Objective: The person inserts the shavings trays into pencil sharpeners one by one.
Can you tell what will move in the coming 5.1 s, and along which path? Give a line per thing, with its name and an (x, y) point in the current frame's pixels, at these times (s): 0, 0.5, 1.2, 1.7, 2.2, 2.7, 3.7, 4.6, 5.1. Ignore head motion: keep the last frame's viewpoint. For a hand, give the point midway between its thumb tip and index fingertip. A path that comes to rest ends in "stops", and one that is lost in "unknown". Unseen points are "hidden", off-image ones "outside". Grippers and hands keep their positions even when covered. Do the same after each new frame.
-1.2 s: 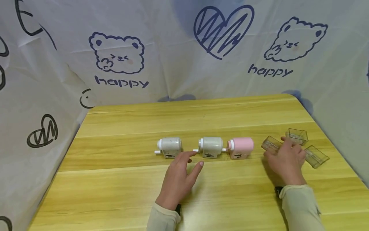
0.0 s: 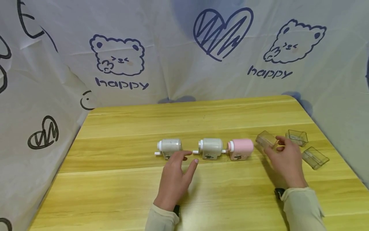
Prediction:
clear plastic shavings tray: (266, 140) (265, 136) (245, 142) (241, 144) (241, 145) (236, 151) (218, 166) (216, 168) (213, 168)
gray pencil sharpener: (170, 148) (170, 148) (170, 148) (172, 151) (175, 153) (188, 161) (192, 162) (196, 163) (196, 164)
left hand: (193, 154) (182, 147) (177, 149) (171, 150) (174, 152) (186, 157) (188, 157) (192, 159) (191, 159)
right hand: (265, 140) (264, 137) (246, 142) (241, 144) (240, 144) (236, 150) (220, 164) (218, 166) (214, 165)

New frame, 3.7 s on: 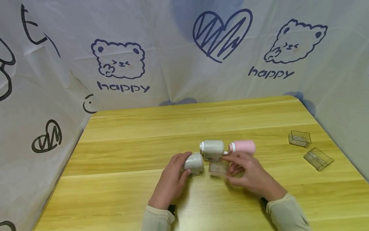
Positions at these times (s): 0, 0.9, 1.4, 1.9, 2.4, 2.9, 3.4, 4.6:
clear plastic shavings tray: (219, 168) (217, 170) (213, 170) (212, 170) stops
right hand: (221, 166) (219, 168) (215, 167) (213, 167) (213, 167) (213, 166) stops

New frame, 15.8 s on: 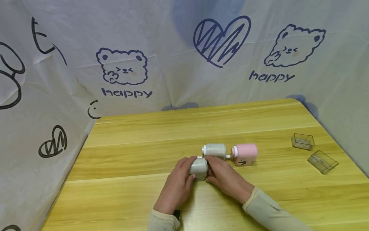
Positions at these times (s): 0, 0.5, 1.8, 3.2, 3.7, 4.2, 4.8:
gray pencil sharpener: (198, 169) (198, 169) (187, 160) (183, 160) stops
clear plastic shavings tray: (323, 162) (323, 162) (323, 162) (323, 162) (319, 160) (314, 160) (296, 161)
left hand: (194, 163) (194, 163) (182, 155) (204, 164) (207, 167) stops
right hand: (202, 167) (202, 167) (206, 168) (308, 151) (314, 160) (310, 162) (291, 159)

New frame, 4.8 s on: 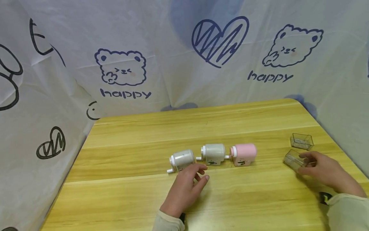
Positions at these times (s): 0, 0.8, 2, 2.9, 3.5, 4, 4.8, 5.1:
clear plastic shavings tray: (295, 160) (278, 167) (272, 170) (271, 169) (271, 169) (271, 169) (269, 169) (268, 170)
gray pencil sharpener: (213, 154) (213, 154) (213, 154) (215, 153) (216, 153) (216, 154) (212, 157) (214, 162)
left hand: (206, 169) (204, 167) (208, 157) (213, 147) (211, 148) (211, 148) (208, 151) (209, 157)
right hand: (291, 159) (273, 166) (268, 168) (267, 168) stops

